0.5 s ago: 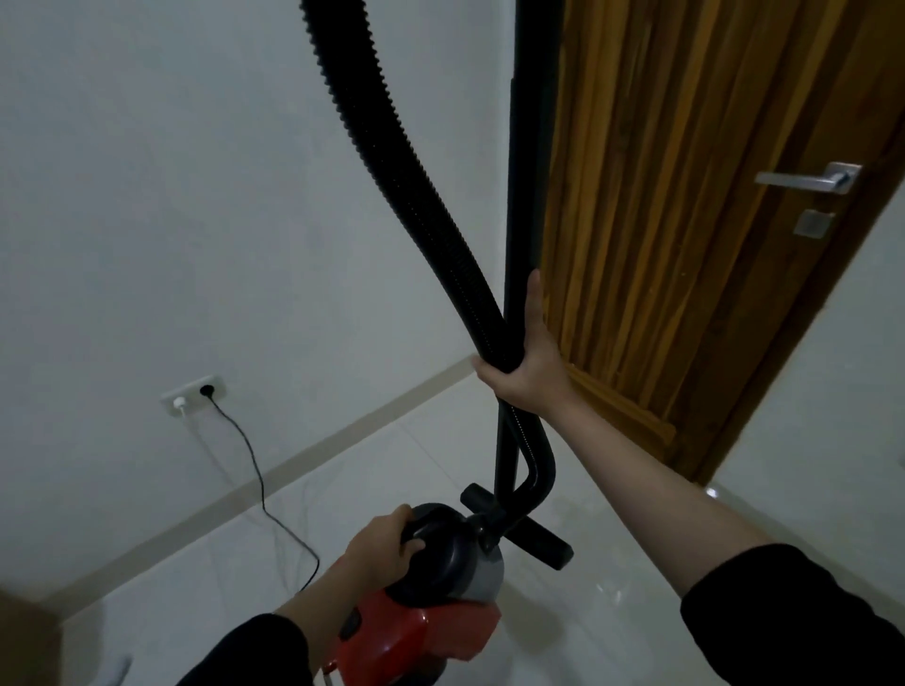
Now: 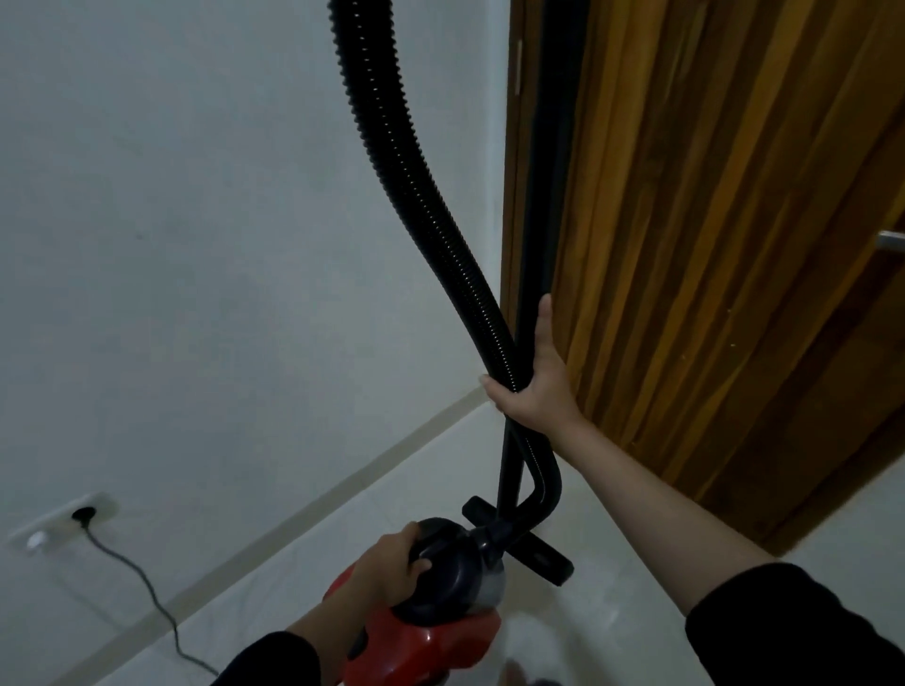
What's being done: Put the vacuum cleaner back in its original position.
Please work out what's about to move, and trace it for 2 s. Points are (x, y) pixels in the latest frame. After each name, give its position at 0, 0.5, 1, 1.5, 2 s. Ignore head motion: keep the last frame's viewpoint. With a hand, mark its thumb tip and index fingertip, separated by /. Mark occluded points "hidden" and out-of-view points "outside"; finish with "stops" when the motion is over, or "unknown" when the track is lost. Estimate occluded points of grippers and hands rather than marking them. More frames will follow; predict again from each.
red and black vacuum cleaner with hose: (436, 597) (442, 392) (450, 366) (453, 400) (452, 399)
left hand: (425, 556)/(416, 542) (437, 401)/(434, 393) (447, 383)/(443, 380) (449, 418)/(445, 414) (449, 415)/(439, 410)
right hand: (481, 372)/(551, 286) (465, 274)/(498, 221) (472, 286)/(501, 259) (472, 329)/(498, 308) (464, 339)/(495, 314)

